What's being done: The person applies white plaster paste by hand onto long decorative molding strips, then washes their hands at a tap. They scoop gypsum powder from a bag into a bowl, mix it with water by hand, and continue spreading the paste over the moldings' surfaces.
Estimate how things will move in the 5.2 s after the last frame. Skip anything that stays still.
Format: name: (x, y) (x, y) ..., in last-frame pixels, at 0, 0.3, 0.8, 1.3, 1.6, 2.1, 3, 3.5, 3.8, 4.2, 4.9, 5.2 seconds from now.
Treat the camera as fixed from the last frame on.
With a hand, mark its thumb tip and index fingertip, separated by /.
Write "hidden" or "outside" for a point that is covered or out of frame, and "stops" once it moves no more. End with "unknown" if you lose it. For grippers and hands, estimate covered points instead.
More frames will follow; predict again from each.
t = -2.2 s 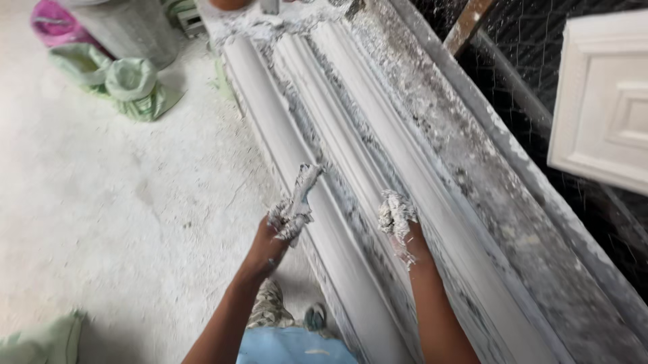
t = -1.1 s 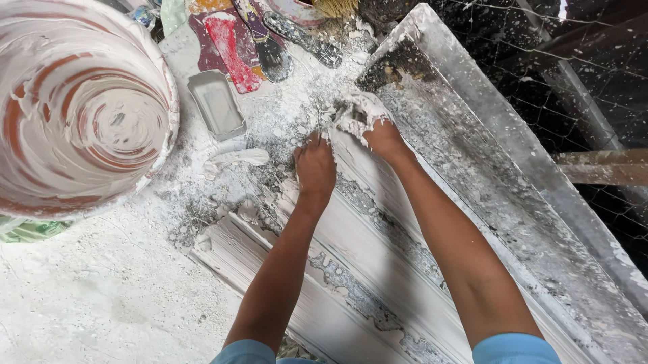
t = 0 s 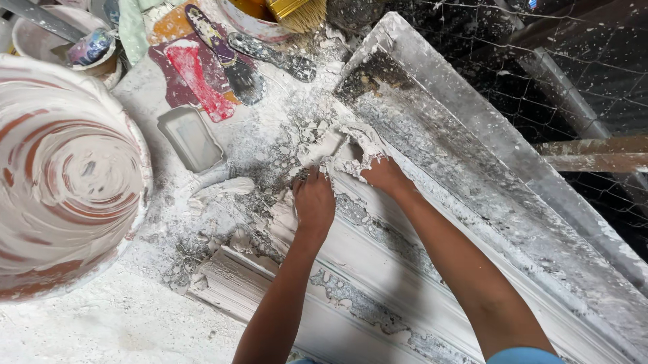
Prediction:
flat notched profile scraper: (329, 148) (331, 144) (394, 195) (448, 233) (491, 260) (549, 305) outside outside outside outside outside outside
left hand: (327, 174)/(323, 170) (325, 171)/(323, 167) (392, 219)/(390, 212) (452, 256)/(451, 248) (492, 293)/(493, 285) (559, 338)/(556, 328) outside outside outside outside outside outside
right hand: (356, 168)/(364, 154) (354, 163)/(359, 151) (409, 214)/(414, 210) (453, 252)/(457, 246) (489, 273)/(489, 264) (544, 311)/(542, 300) outside outside outside outside outside outside

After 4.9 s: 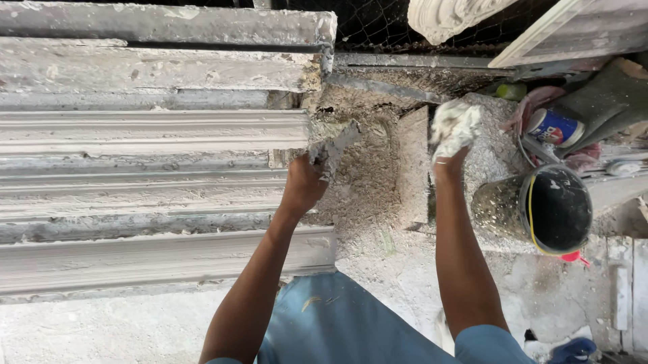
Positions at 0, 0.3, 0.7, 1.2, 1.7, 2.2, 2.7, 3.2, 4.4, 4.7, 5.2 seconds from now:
flat notched profile scraper: (336, 145) (333, 155) (265, 216) outside outside outside outside outside outside outside outside
left hand: (325, 172)/(318, 162) (321, 183)/(317, 164) (270, 230)/(266, 212) outside outside outside outside outside outside outside outside
right hand: (458, 113)/(460, 105) (408, 149)/(411, 143) (358, 143)/(351, 130) (40, 358)/(34, 354) outside outside outside outside outside outside outside

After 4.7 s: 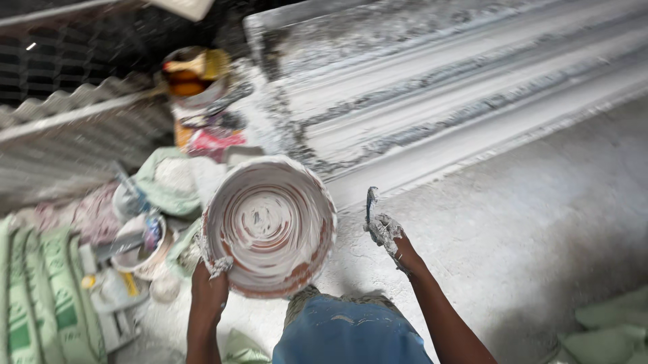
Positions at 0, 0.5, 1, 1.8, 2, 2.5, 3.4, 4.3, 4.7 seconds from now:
plaster-coated orange bucket: (269, 226) (495, 250) (603, 250) outside outside outside outside outside outside
flat notched profile scraper: (381, 226) (570, 292) outside outside outside outside hidden hidden hidden
curved blue scraper: (371, 206) (611, 271) outside outside outside outside outside outside outside
left hand: (227, 258)/(229, 252) (441, 239)/(439, 229) (563, 221)/(551, 219) outside outside outside outside outside outside
right hand: (374, 226)/(367, 223) (573, 288)/(552, 270) outside outside outside outside outside outside outside

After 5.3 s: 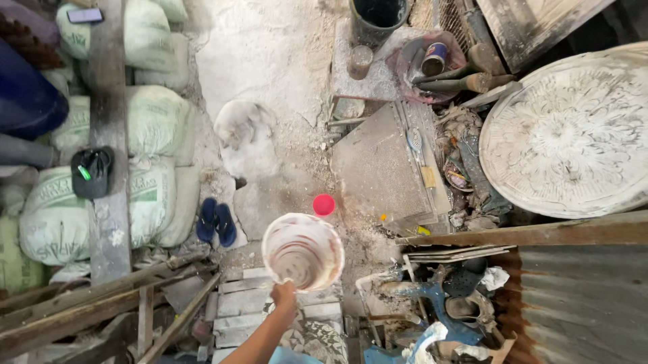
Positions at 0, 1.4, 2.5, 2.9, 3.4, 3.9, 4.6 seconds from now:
plaster-coated orange bucket: (303, 253) (285, 224) stops
curved blue scraper: (427, 339) hidden (338, 242) stops
left hand: (289, 271)/(288, 275) (287, 238)/(287, 241) (349, 244)/(349, 243) (350, 255)/(348, 249) (377, 261)/(380, 257) (386, 261)/(384, 257) (370, 260)/(373, 256)
right hand: (384, 309)/(377, 296) (361, 288)/(363, 288) (370, 258)/(370, 253) (382, 249)/(378, 250) (395, 262)/(384, 248) (374, 256)/(373, 255) (373, 247)/(367, 250)

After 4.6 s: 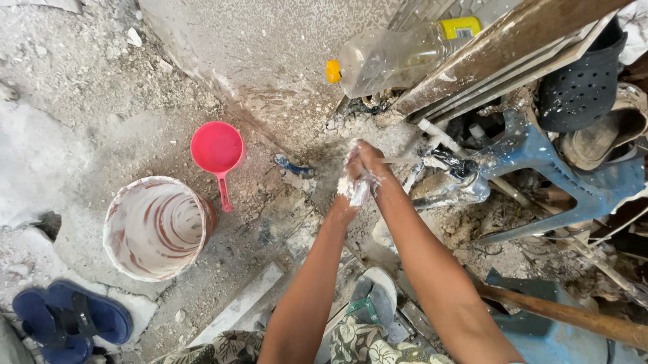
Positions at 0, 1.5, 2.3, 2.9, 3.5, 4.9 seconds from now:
left hand: (364, 163)/(362, 150) (369, 149)/(373, 136) (359, 144)/(362, 140) (368, 141)/(369, 136) (363, 149)/(366, 143) (366, 139)/(368, 148)
right hand: (351, 135)/(345, 150) (350, 137)/(347, 151) (370, 129)/(344, 121) (371, 144)/(365, 142) (366, 140)/(354, 152) (353, 143)/(339, 146)

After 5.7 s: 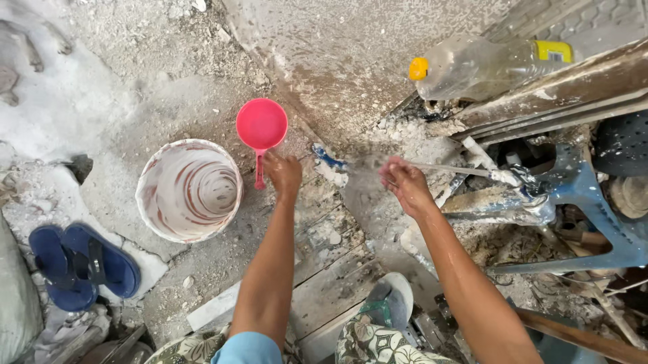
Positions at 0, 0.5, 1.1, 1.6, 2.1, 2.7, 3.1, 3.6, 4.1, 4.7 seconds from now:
flat notched profile scraper: (331, 173) (331, 173) (331, 173) (331, 173) (355, 168) (401, 181) (406, 162) (404, 165) (405, 166) (399, 181)
left hand: (288, 149)/(267, 140) (520, 184)/(521, 160) (494, 159)/(507, 144) (338, 171)/(342, 162) (368, 166)/(359, 147) (414, 152)/(409, 163) (417, 132)/(414, 150) (408, 134)/(420, 154) (413, 164)/(415, 154) (407, 157)/(407, 155)
right hand: (395, 157)/(388, 166) (423, 163)/(418, 155) (419, 165)/(414, 165) (405, 189)/(396, 185) (382, 173)/(373, 172) (406, 164)/(400, 156) (406, 164)/(402, 163) (399, 173)/(398, 172) (402, 178)/(397, 168) (394, 190)/(389, 185)

